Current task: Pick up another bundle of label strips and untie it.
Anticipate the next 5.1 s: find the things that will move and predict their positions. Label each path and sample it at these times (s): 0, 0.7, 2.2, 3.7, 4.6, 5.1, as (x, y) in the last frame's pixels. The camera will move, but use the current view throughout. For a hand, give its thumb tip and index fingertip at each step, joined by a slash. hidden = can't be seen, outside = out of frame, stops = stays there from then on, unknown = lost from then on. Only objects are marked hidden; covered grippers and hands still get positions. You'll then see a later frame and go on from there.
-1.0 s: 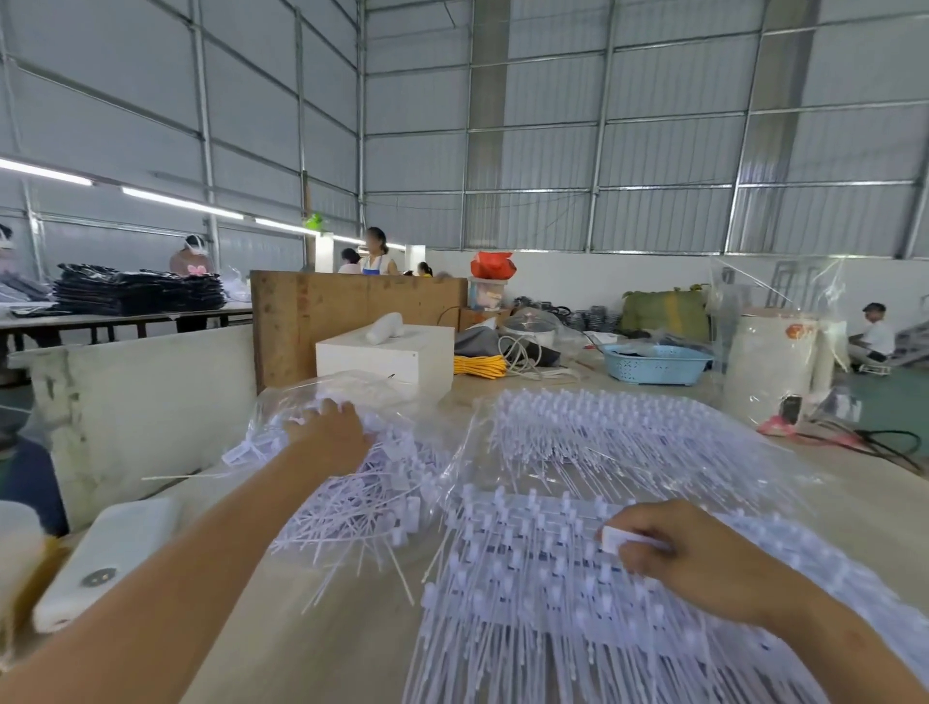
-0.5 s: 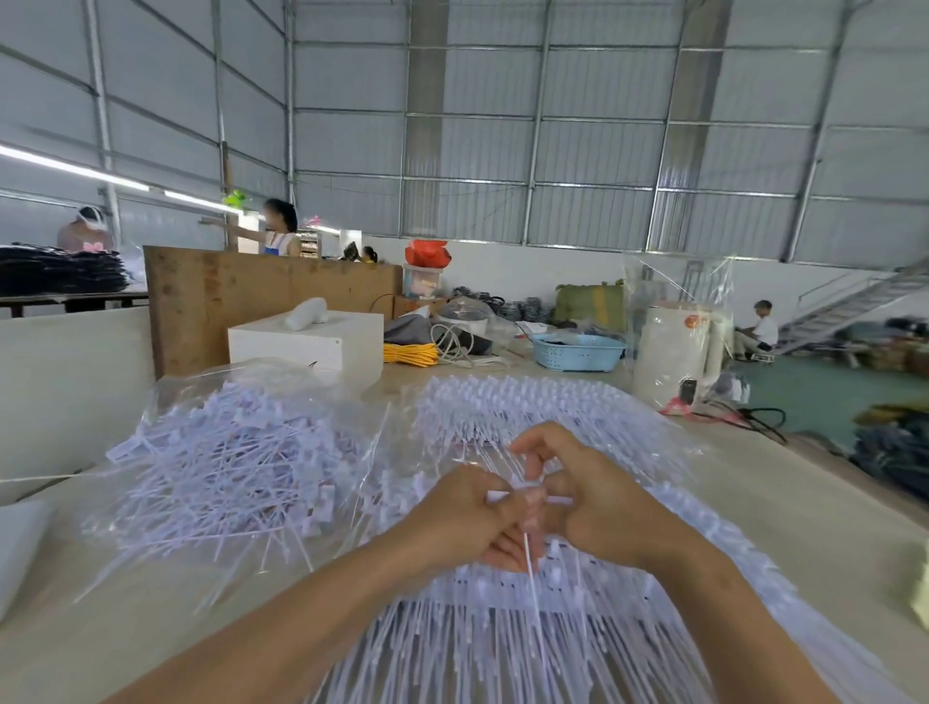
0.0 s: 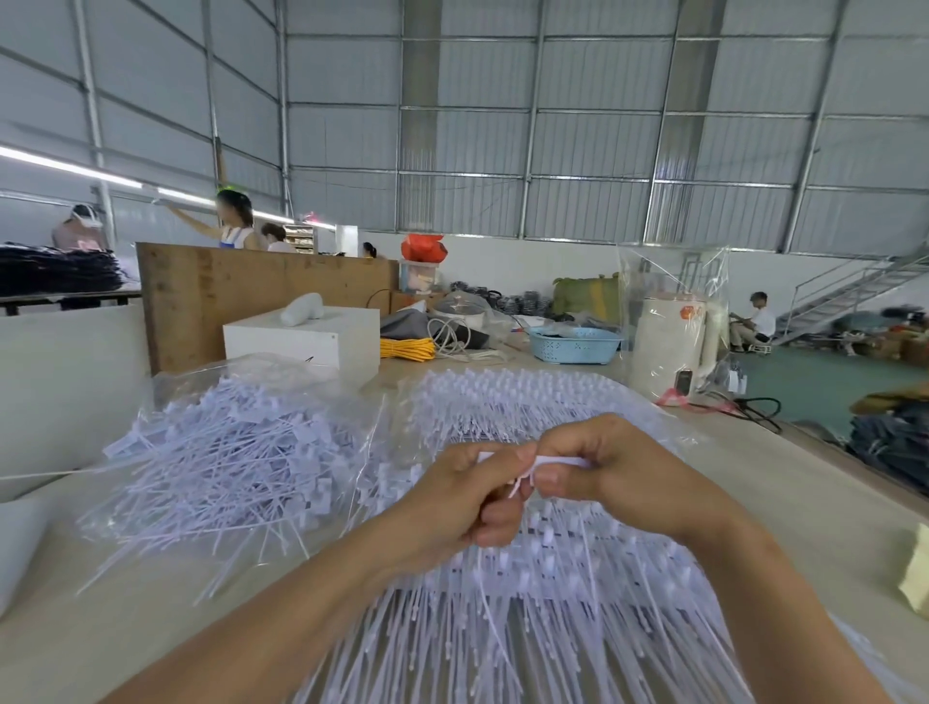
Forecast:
small bunch of white plastic label strips: (537, 464) (551, 416) (599, 412) (478, 459) (501, 442) (519, 408)
left hand: (542, 444)/(522, 490) (471, 416)/(500, 412) (433, 384)/(433, 423) (486, 436)/(487, 463) (510, 392)/(527, 420) (559, 408)/(544, 379)
right hand: (526, 475)/(518, 492) (531, 434)/(520, 435) (618, 368)/(585, 370) (496, 461)/(491, 464) (521, 413)/(498, 416) (519, 388)/(508, 386)

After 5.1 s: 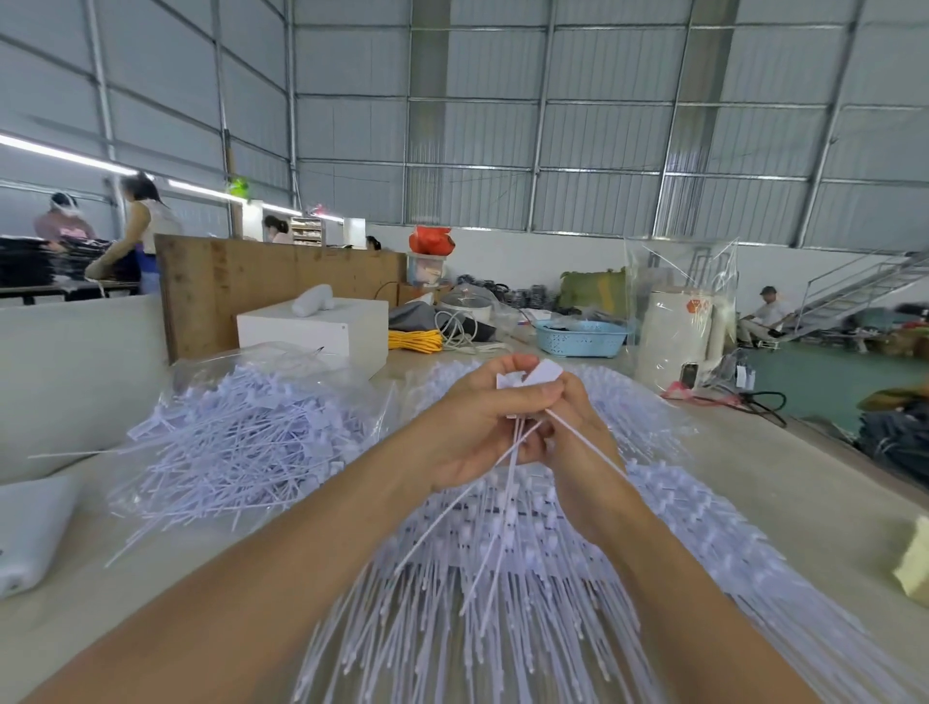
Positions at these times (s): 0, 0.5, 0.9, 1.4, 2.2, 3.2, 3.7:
small bunch of white plastic label strips: (525, 395) (522, 336) (504, 342) (448, 368) (239, 387) hidden hidden
left hand: (564, 394)/(550, 367) (529, 349)/(523, 290) (527, 365)/(519, 394) (458, 406)/(462, 447) (234, 429)/(247, 424) (239, 419)/(248, 411) (220, 423)/(218, 416)
right hand: (526, 375)/(515, 373) (541, 362)/(504, 349) (504, 397)/(495, 440) (430, 443)/(406, 478) (570, 503)/(587, 529) (560, 532)/(562, 500) (572, 535)/(567, 494)

